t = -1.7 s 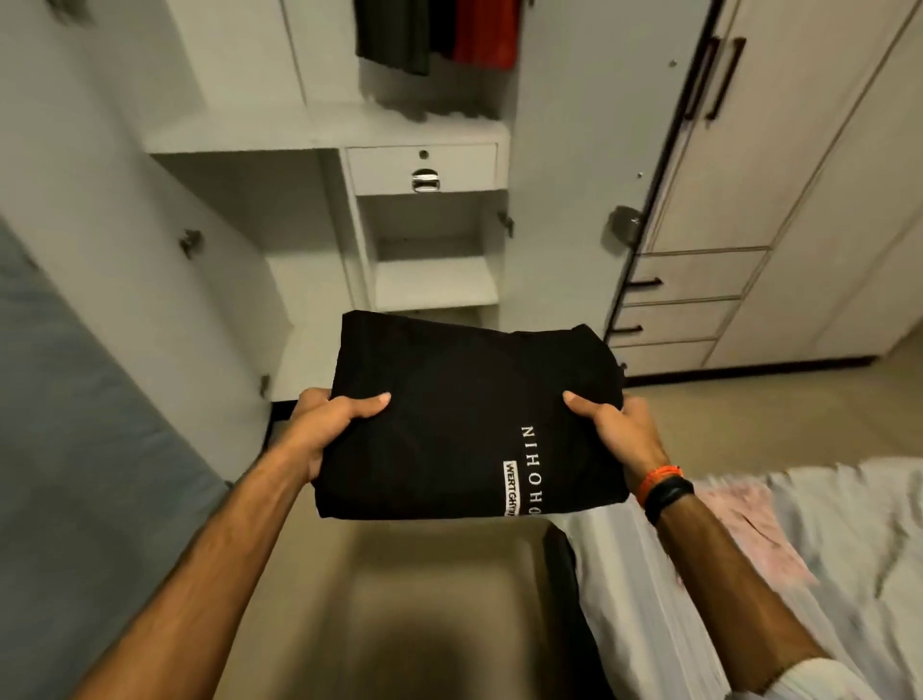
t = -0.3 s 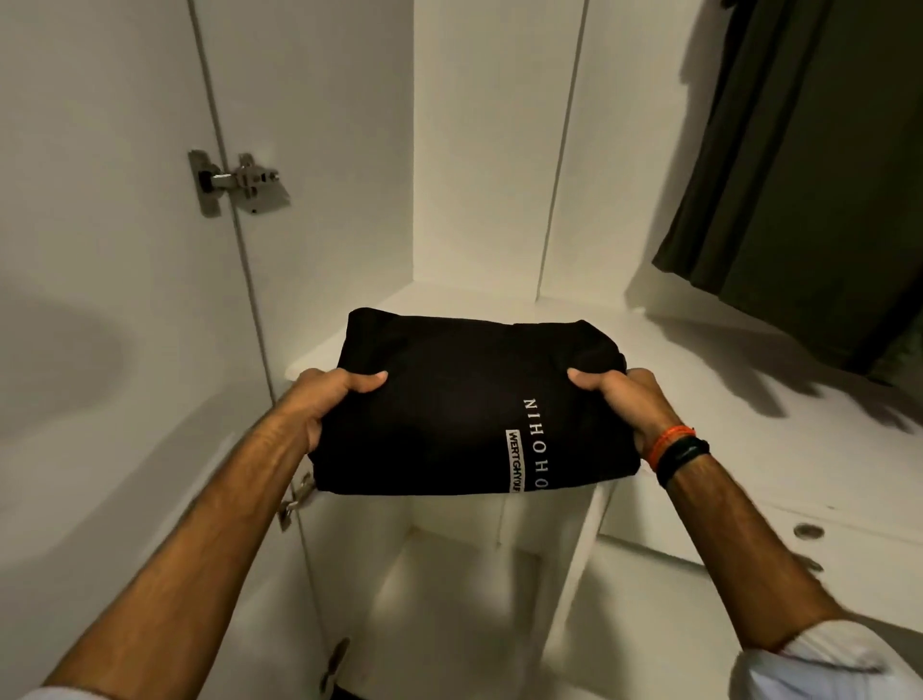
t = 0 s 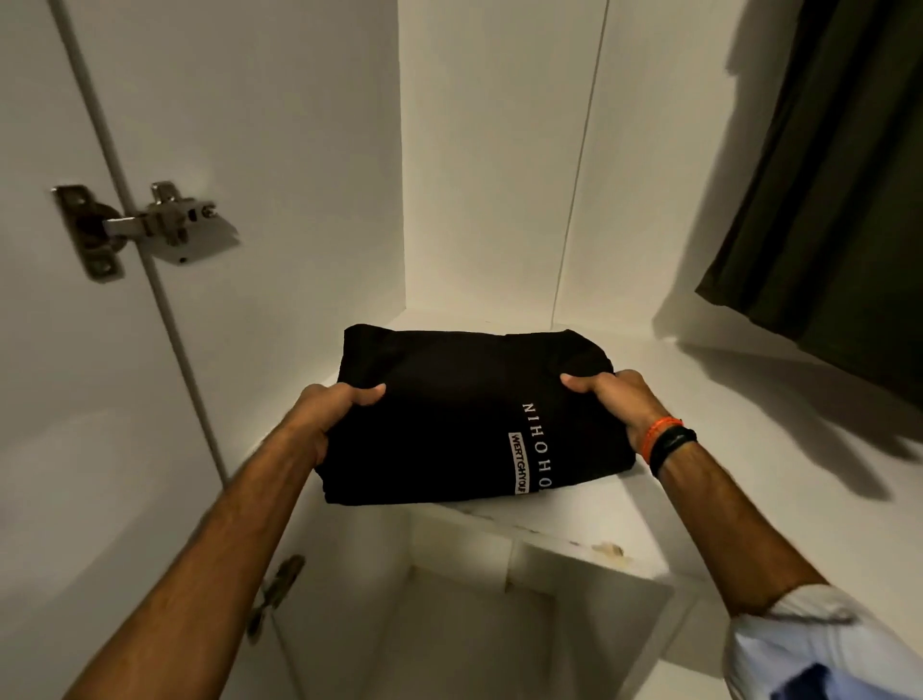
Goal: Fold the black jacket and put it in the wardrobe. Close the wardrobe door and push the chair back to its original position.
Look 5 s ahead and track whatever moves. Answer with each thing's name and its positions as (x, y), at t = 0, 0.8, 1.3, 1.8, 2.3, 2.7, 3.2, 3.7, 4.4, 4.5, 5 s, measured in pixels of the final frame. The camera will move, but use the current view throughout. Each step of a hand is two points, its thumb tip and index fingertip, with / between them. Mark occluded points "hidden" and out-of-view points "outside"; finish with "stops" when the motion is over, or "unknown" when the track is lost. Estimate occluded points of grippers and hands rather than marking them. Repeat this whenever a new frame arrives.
folded black jacket: (473, 416) (439, 371) (424, 356) stops
left hand: (389, 391)/(368, 401) (403, 352)/(387, 329) (401, 361)/(381, 338) (396, 362)/(377, 341) (432, 434)/(412, 410) (601, 669)/(574, 624) unknown
right hand: (561, 381)/(575, 383) (480, 347)/(515, 326) (460, 348)/(479, 330) (467, 353)/(488, 341) (529, 428)/(542, 408) (758, 692)/(765, 652) unknown

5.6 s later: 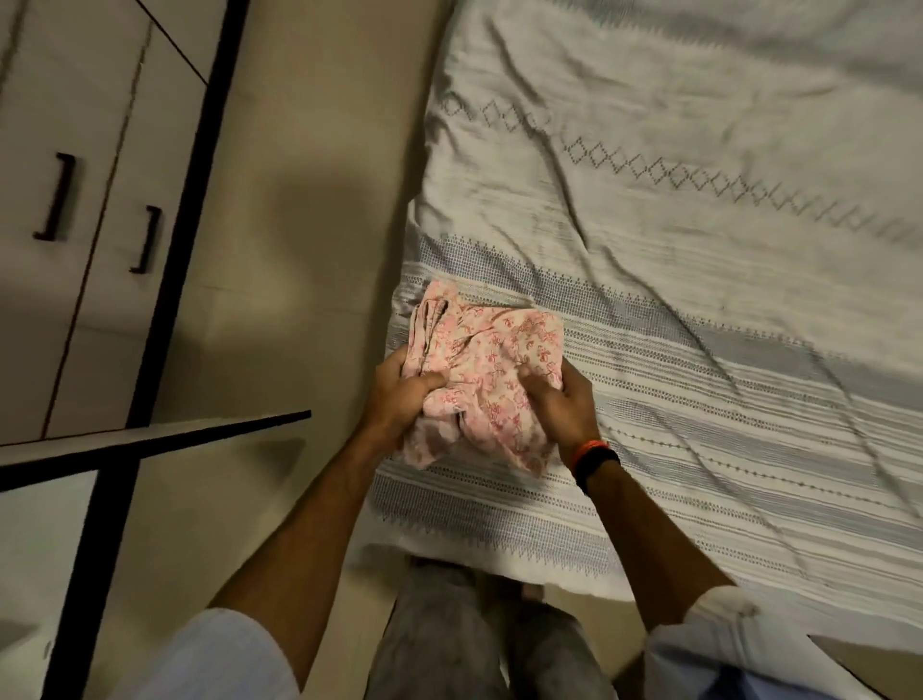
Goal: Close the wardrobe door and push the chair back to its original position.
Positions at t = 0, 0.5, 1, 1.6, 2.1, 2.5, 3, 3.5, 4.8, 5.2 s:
folded pink floral garment: (482, 378) (400, 562) outside hidden hidden hidden hidden hidden hidden hidden
left hand: (445, 380)/(438, 357) (326, 659)/(291, 618) outside unknown
right hand: (519, 361)/(530, 345) (455, 596)/(450, 530) outside unknown

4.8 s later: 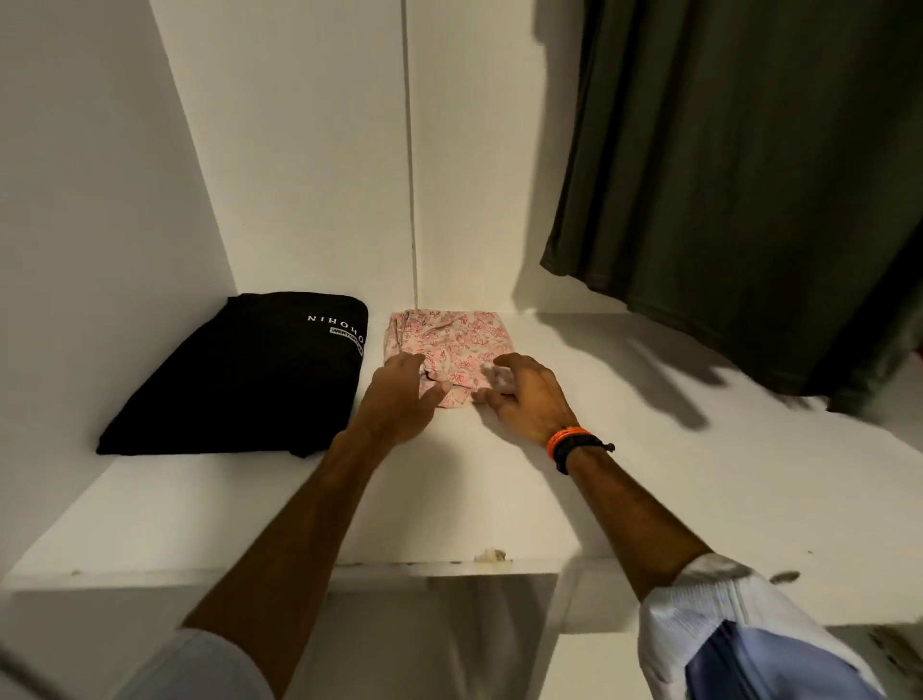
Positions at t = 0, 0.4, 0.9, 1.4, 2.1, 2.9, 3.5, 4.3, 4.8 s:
left hand: (446, 385)/(422, 373) (407, 592)/(352, 529) unknown
right hand: (481, 391)/(495, 365) (477, 567)/(487, 505) unknown

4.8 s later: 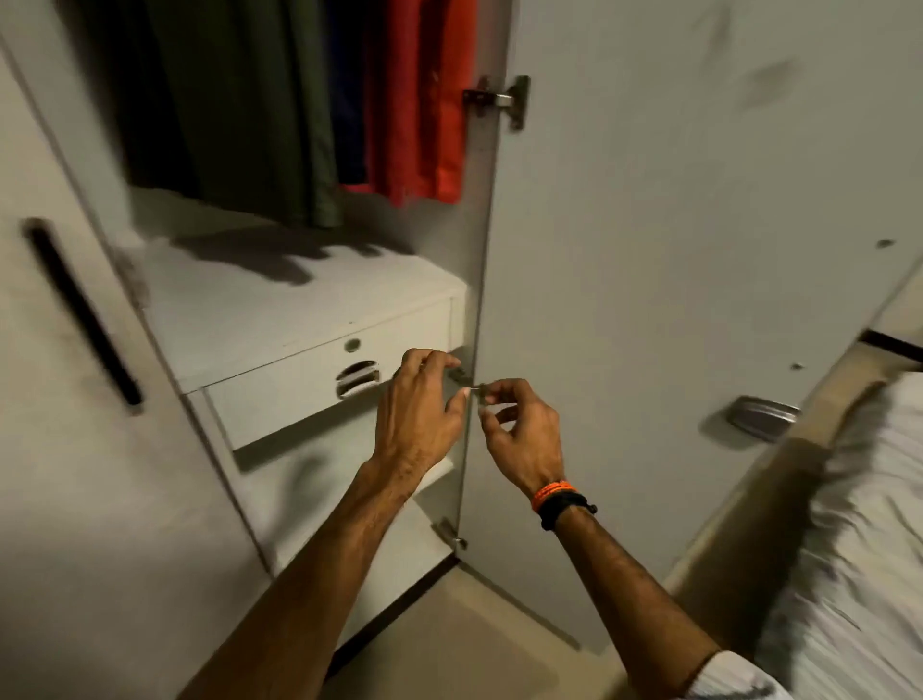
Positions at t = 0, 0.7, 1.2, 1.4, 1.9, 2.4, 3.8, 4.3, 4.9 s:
light wood wardrobe door: (87, 476) (87, 476) (87, 476) (87, 476) (87, 476) (87, 476) outside outside outside
light wood wardrobe door with lock: (671, 289) (692, 272) (767, 244) (820, 270) (672, 268) (416, 184) (345, 147) (330, 156) (331, 164)
left hand: (465, 389)/(454, 361) (835, 366)/(816, 318) (900, 333)/(835, 270) (858, 343)/(788, 288) (636, 351)/(643, 240) (253, 264)/(211, 157) (55, 290)/(63, 298) (40, 263)/(51, 293) (46, 263)/(41, 286)
right hand: (481, 410)/(487, 390) (791, 395)/(840, 374) (796, 402)/(821, 410) (789, 444)/(798, 457) (531, 476)/(526, 475) (237, 424)/(256, 414) (144, 274)/(160, 294) (128, 242)/(158, 233) (126, 252)/(151, 269)

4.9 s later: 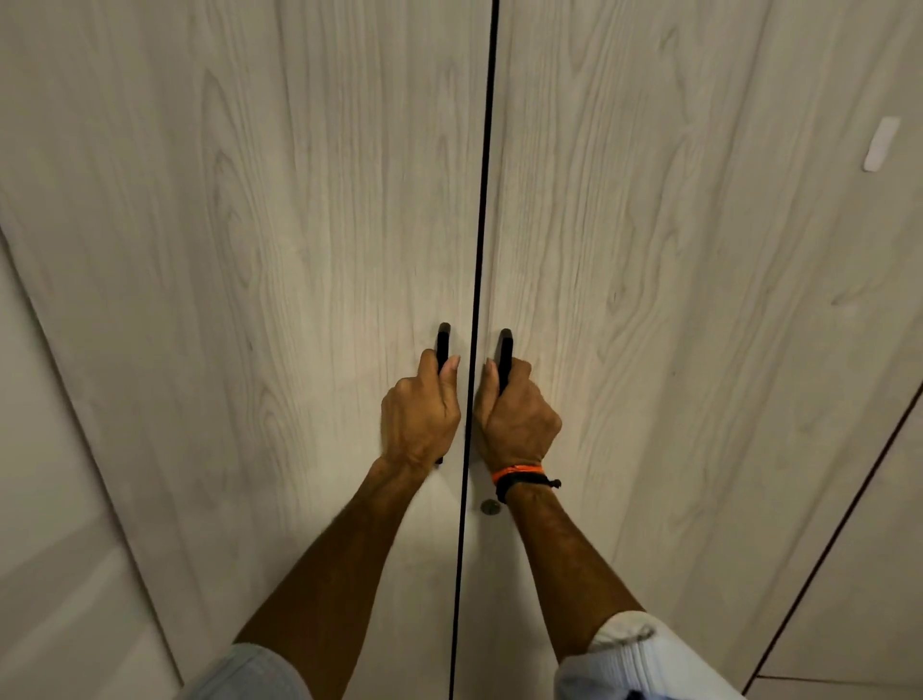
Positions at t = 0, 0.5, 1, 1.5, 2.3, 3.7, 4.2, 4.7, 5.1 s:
light wood wardrobe door with lock: (692, 332) (692, 330) (699, 415) (699, 415) hidden hidden hidden hidden hidden
left hand: (451, 357)/(440, 365) (451, 358)/(435, 364) (480, 418)/(443, 386) outside unknown
right hand: (494, 359)/(502, 372) (492, 366)/(503, 374) (511, 437)/(537, 402) outside unknown

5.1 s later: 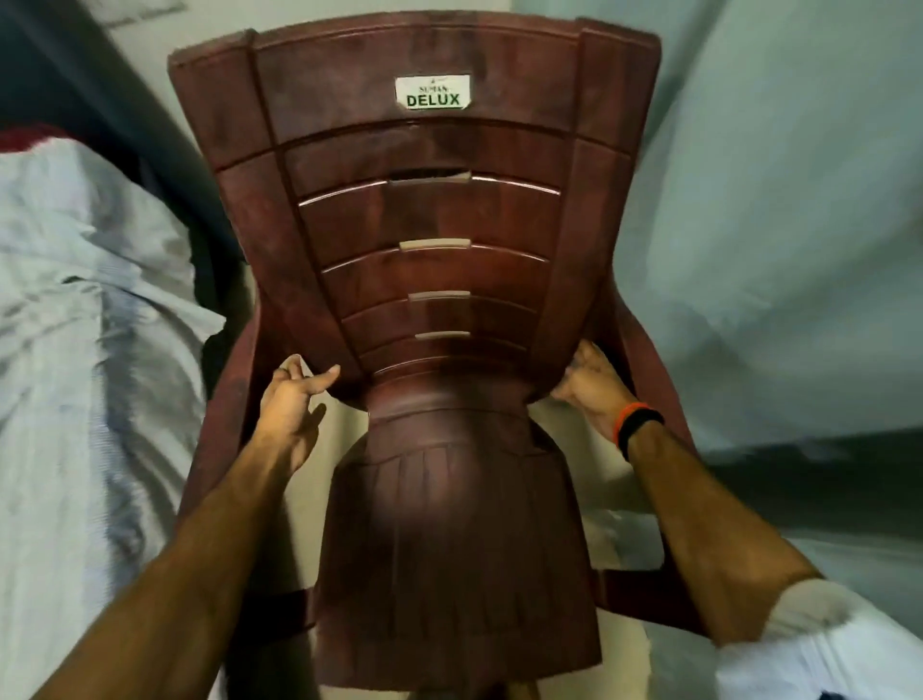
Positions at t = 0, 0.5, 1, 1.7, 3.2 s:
maroon plastic armchair: (447, 378) (378, 353) (382, 383) (375, 372) (282, 100)
left hand: (336, 373)/(307, 353) (219, 461)/(195, 416) outside/(147, 624) outside/(159, 618) (219, 257)/(116, 190)
right hand: (554, 399)/(548, 346) (510, 379)/(511, 337) (643, 525)/(628, 437) (654, 536)/(622, 444) (466, 158)/(440, 103)

